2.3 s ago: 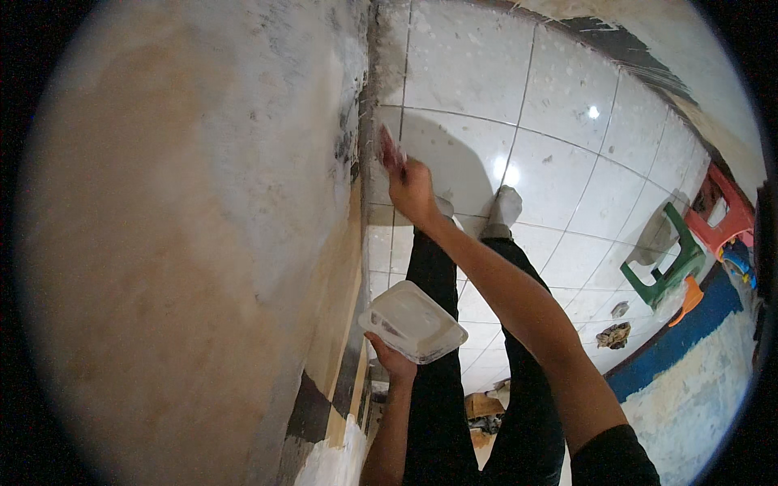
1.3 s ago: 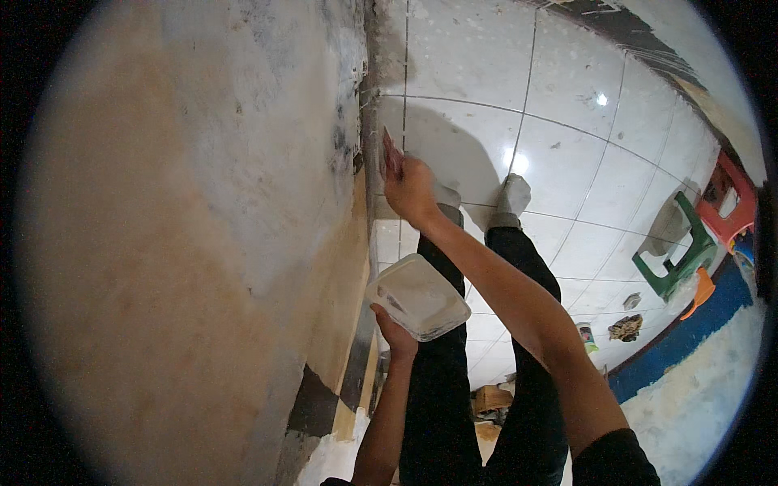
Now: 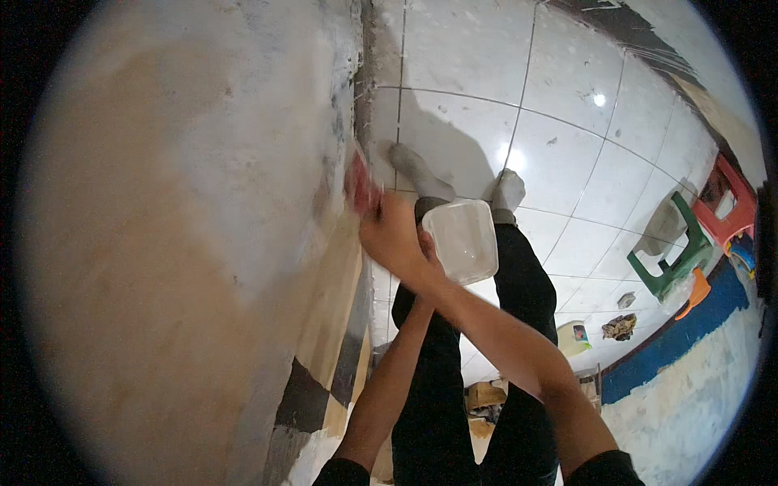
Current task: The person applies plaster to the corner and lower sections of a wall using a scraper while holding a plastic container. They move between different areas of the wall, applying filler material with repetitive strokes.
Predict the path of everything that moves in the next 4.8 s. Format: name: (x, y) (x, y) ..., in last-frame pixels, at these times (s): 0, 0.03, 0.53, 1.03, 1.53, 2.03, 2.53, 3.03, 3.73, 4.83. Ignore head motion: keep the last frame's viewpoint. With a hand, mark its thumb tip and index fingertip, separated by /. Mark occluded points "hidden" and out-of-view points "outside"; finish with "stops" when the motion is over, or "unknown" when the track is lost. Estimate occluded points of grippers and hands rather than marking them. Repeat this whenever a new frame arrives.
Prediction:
red plastic scraper: (361, 186) (371, 160) (395, 99) (382, 110) (373, 135) (334, 187) (338, 170) (353, 147) (368, 206) (372, 188)
white plastic plaster container: (461, 242) (468, 241) (454, 235) (454, 242) (464, 235) (463, 234) (459, 233) (468, 230) (478, 240) (484, 238)
left hand: (426, 236)/(416, 224) (428, 236)/(422, 223) (416, 223)/(430, 205) (414, 223)/(422, 212) (432, 237)/(422, 219) (428, 230)/(428, 219) (427, 222)/(424, 210) (436, 222)/(438, 214) (445, 228)/(449, 213) (448, 224)/(457, 213)
right hand: (365, 203)/(362, 201) (362, 196)/(358, 194) (390, 110)/(391, 120) (378, 119)/(379, 120) (377, 153)/(364, 124) (371, 202)/(352, 168) (359, 190)/(346, 157) (368, 166)/(362, 157) (380, 209)/(380, 207) (378, 219)/(374, 191)

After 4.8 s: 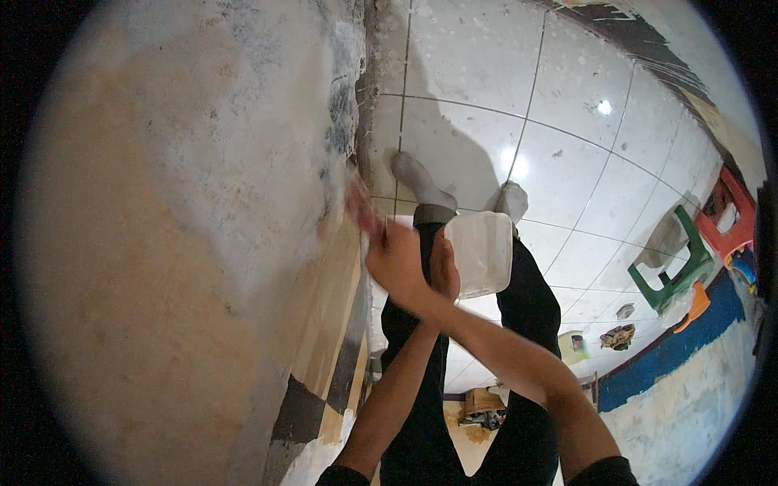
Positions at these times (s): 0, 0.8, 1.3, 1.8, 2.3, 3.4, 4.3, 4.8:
red plastic scraper: (361, 205) (320, 204) (368, 222) (289, 296) (295, 258) (319, 214) (576, 231) (531, 218)
white plastic plaster container: (478, 254) (474, 249) (480, 256) (484, 246) (480, 245) (509, 258) (492, 221) (516, 198)
left hand: (440, 241)/(450, 228) (441, 236)/(451, 223) (454, 241)/(449, 222) (445, 234)/(456, 219) (441, 235)/(454, 220) (479, 243)/(486, 227) (443, 210)/(456, 191) (458, 190)/(481, 168)
right hand: (368, 237)/(364, 209) (342, 236)/(331, 203) (397, 212)/(390, 207) (317, 329)/(305, 283) (329, 292)/(309, 250) (335, 242)/(333, 233) (578, 283)/(582, 267) (551, 251)/(552, 236)

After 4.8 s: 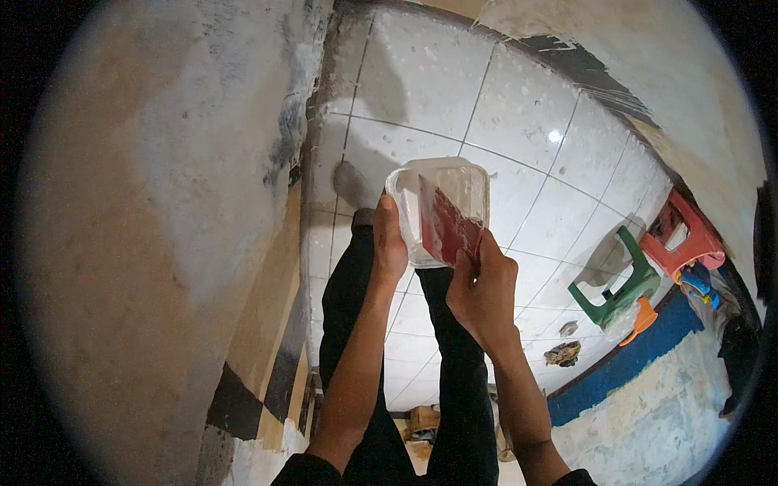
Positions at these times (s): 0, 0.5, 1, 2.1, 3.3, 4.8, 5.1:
red plastic scraper: (447, 225) (443, 231) (461, 241) (286, 186) (296, 169) (295, 220) (257, 218)
white plastic plaster container: (438, 209) (444, 216) (450, 218) (435, 229) (447, 230) (458, 238) (460, 236)
left hand: (383, 199)/(409, 182) (393, 201)/(416, 186) (400, 203)/(426, 185) (396, 213)/(407, 199) (413, 217)/(424, 203) (425, 222)/(434, 208) (428, 220)/(437, 206)
right hand: (466, 255)/(467, 241) (460, 251)/(455, 235) (484, 254)/(478, 237) (299, 194)/(299, 194) (303, 200)/(300, 175) (299, 242)/(295, 219) (273, 250)/(270, 213)

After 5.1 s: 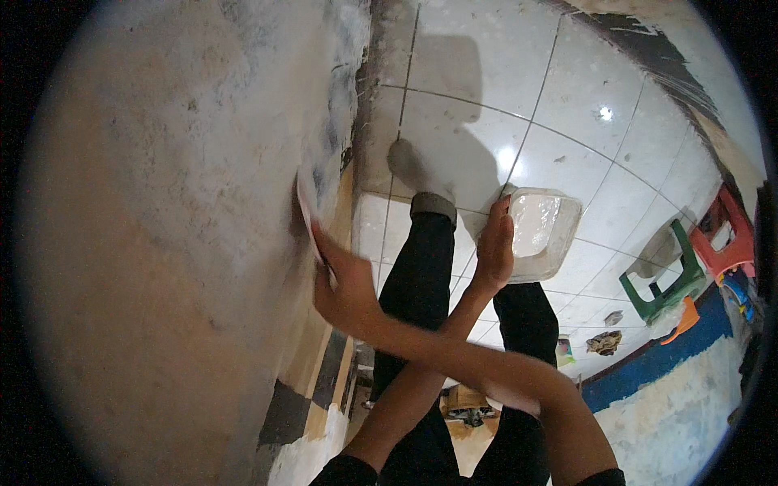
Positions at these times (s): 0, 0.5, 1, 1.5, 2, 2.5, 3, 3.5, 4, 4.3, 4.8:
red plastic scraper: (309, 214) (298, 226) (327, 114) (346, 65) (400, 72) (366, 206) (356, 226) (339, 260) (323, 293) (296, 257) (307, 239)
white plastic plaster container: (541, 234) (545, 235) (549, 234) (554, 235) (555, 234) (546, 242) (543, 244) (545, 245) (549, 248) (557, 246) (551, 242)
left hand: (509, 216)/(514, 196) (511, 215)/(518, 196) (513, 216)/(519, 197) (523, 219)/(523, 198) (526, 223)/(524, 197) (515, 226)/(517, 205) (512, 226)/(515, 206) (509, 227)/(512, 208) (520, 229)/(521, 210) (530, 228)/(528, 208) (526, 224)/(525, 205)
right hand: (330, 250)/(325, 207) (328, 256)/(320, 213) (343, 156)/(335, 137) (356, 112)/(351, 87) (397, 96)/(397, 92) (372, 232)/(361, 208) (364, 247)/(356, 223) (349, 278)/(341, 260) (343, 306)/(331, 281) (307, 306)/(304, 266) (322, 288)/(322, 264)

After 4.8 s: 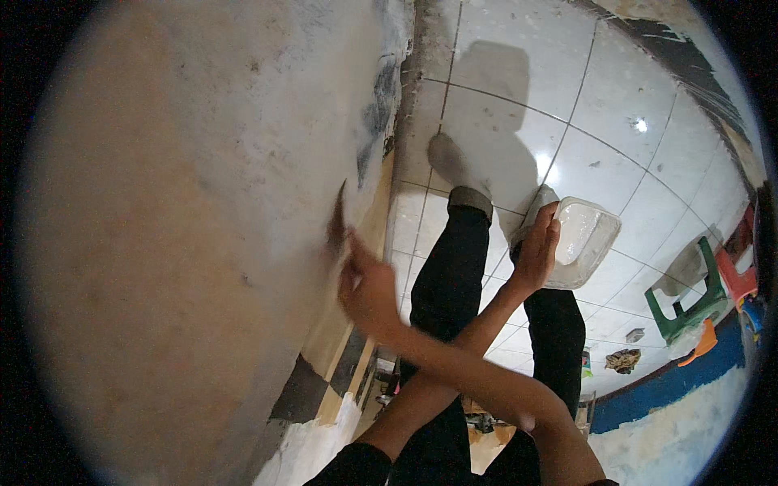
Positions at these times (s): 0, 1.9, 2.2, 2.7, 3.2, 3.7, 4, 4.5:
red plastic scraper: (348, 219) (338, 241) (440, 116) (394, 130) (382, 220) (353, 162) (415, 159) (429, 141)
white plastic plaster container: (582, 243) (575, 253) (592, 252) (575, 243) (575, 238) (569, 244) (567, 240) (574, 243)
left hand: (560, 223)/(560, 205) (558, 237)/(556, 216) (566, 230)/(568, 214) (553, 223)/(553, 207) (546, 213)/(550, 199) stops
right hand: (358, 267)/(360, 244) (353, 273)/(347, 259) (422, 141)/(422, 141) (414, 153)/(404, 138) (399, 229)/(381, 188) (373, 207)/(368, 172) (414, 186)/(412, 167) (428, 178)/(423, 167)

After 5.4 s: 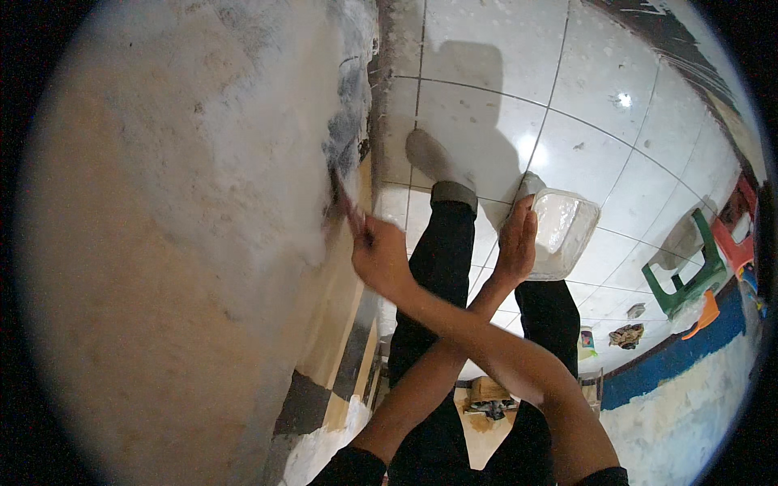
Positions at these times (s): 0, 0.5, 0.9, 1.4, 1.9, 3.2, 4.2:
red plastic scraper: (348, 204) (394, 175) (358, 231) (357, 223) (384, 121) (511, 224) (565, 221)
white plastic plaster container: (562, 234) (570, 239) (564, 236) (552, 241) (569, 237) (557, 204) (566, 205)
left hand: (532, 213)/(532, 197) (544, 217)/(543, 201) (536, 216)/(537, 199) (529, 223)/(532, 206) (539, 215)/(542, 200) (509, 185)/(523, 174) (522, 182)/(536, 166)
right hand: (360, 226)/(359, 226) (396, 196)/(393, 195) (378, 247)/(369, 244) (370, 227)/(371, 235) (389, 151)/(388, 150) (531, 267)/(526, 247) (585, 243)/(582, 228)

